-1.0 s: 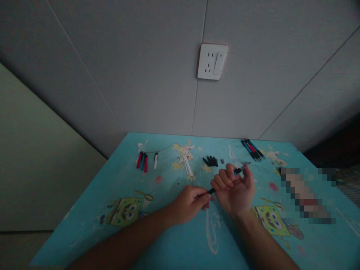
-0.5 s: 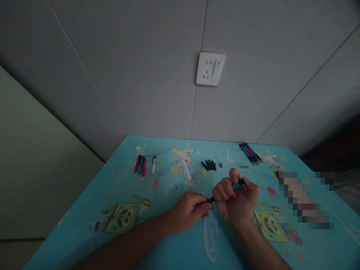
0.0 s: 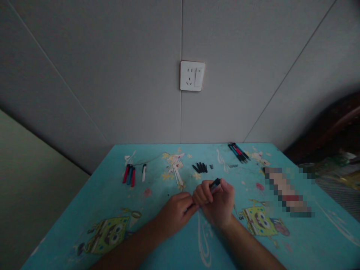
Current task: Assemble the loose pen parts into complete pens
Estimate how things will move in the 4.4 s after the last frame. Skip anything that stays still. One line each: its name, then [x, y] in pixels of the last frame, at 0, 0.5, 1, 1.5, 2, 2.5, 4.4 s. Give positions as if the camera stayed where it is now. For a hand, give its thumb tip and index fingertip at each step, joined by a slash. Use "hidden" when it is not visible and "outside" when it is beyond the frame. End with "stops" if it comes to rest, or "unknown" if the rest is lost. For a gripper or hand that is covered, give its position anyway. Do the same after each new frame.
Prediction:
blue pen with black grip: [205, 194] [206, 195] [209, 194] [214, 186] [233, 174] [232, 173] hidden
left hand: [198, 207]/[198, 210] [198, 210]/[199, 214] [198, 208]/[197, 213] [193, 203]/[196, 196] [180, 184]/[178, 191] [181, 186]/[179, 192] [141, 163]/[140, 166]
right hand: [222, 178]/[215, 201] [222, 180]/[215, 204] [228, 179]/[219, 199] [230, 171]/[220, 186] [253, 166]/[241, 177] [249, 167]/[239, 178] [226, 149]/[224, 148]

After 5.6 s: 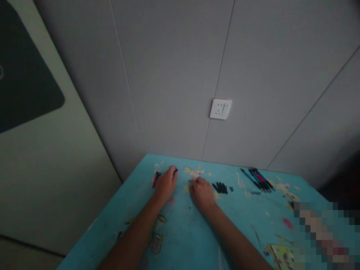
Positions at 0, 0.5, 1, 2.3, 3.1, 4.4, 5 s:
white pen barrel: [174, 173] [182, 177] hidden [195, 184] [193, 184] [201, 195] [211, 201]
left hand: [177, 173]/[177, 169] [185, 179]/[187, 174] unknown
right hand: [193, 186]/[192, 185] [194, 186]/[194, 186] [192, 185]/[194, 186] [211, 202]/[206, 195] [207, 207]/[202, 200] [210, 205]/[204, 197] [212, 208]/[209, 194]

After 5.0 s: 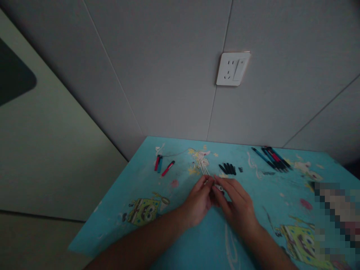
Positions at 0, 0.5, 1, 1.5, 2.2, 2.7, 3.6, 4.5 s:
white pen barrel: [217, 186] [219, 189] [210, 185] [206, 182] hidden hidden [229, 170] [217, 176]
left hand: [212, 180]/[215, 182] [216, 193]/[222, 186] [209, 185]/[216, 179] [204, 179]/[207, 178] [192, 169]/[193, 173] [194, 172]/[194, 174] [195, 168]/[197, 156] [209, 177]/[212, 173]
right hand: [218, 193]/[215, 179] [218, 194]/[217, 183] [213, 183]/[209, 177] [209, 186]/[204, 183] [214, 184]/[209, 182] [221, 181]/[217, 179] [235, 177]/[229, 172] [217, 188]/[214, 169]

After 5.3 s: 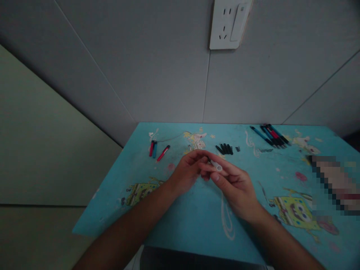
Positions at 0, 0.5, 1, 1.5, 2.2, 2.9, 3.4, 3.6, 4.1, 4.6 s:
white pen barrel: [216, 166] [216, 159] [210, 160] [213, 160] [216, 165] [221, 164] [221, 155] [218, 158] [217, 165] [209, 160]
red pen barrel: [163, 153] [165, 149] [179, 156] [206, 170] [207, 172] [203, 168] [186, 168] [182, 157] stops
blue pen barrel: [155, 150] [161, 155] [170, 162] [171, 156] stops
right hand: [214, 175]/[210, 154] [214, 165]/[213, 151] [208, 169]/[206, 156] [208, 173]/[206, 161] [211, 175]/[209, 166] [215, 168]/[213, 158] [221, 156]/[218, 153] [216, 158]/[213, 158] [211, 164]/[207, 160] [213, 164]/[208, 160]

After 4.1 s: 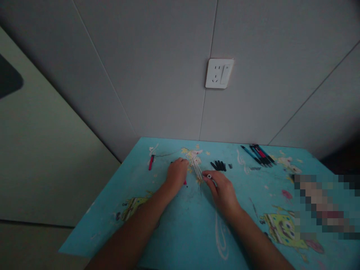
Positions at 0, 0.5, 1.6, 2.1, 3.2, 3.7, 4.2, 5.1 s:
white pen barrel: [212, 180] [204, 175] [173, 165] hidden hidden hidden hidden hidden
white ink refill: hidden hidden hidden hidden [197, 169] [199, 177] [200, 180] [200, 176]
left hand: [188, 165]/[188, 166] [202, 176]/[205, 175] [173, 165]/[176, 163] [172, 154]/[177, 165] [186, 166]/[187, 163] [195, 178]/[195, 175] [199, 183]/[196, 182] [196, 178]/[197, 178]
right hand: [206, 178]/[203, 174] [208, 179]/[204, 175] [207, 180]/[201, 173] [205, 176]/[203, 177] [212, 176]/[210, 177] [208, 180]/[204, 177] [207, 183]/[202, 181] [229, 167]/[229, 166]

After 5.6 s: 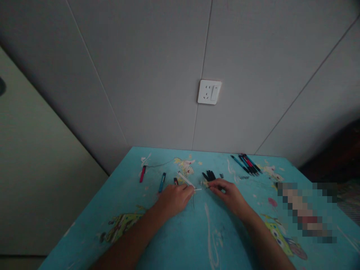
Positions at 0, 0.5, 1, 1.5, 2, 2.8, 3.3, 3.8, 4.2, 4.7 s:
white ink refill: [197, 189] [199, 192] [197, 190] [197, 191] [195, 192] [195, 190] [195, 191] [192, 188] stops
black pen grip section: [205, 175] [205, 175] [205, 175] [205, 175] [205, 175] [205, 175] [205, 175] [205, 176] [206, 180] [201, 184]
left hand: [192, 193]/[191, 193] [193, 195]/[192, 195] [192, 194]/[191, 193] [192, 195]/[192, 193] [191, 194]/[195, 191] [191, 193]/[193, 191] [191, 193]/[193, 192] [189, 190]/[190, 190] [187, 187]/[190, 185] [189, 190]/[191, 187]
right hand: [212, 188]/[208, 187] [209, 190]/[206, 189] [210, 190]/[207, 189] [208, 192]/[205, 190] [235, 176]/[232, 171] [232, 176]/[230, 175] [209, 180]/[208, 178] [209, 180]/[209, 179] [212, 184]/[209, 181] [209, 187]/[205, 183]

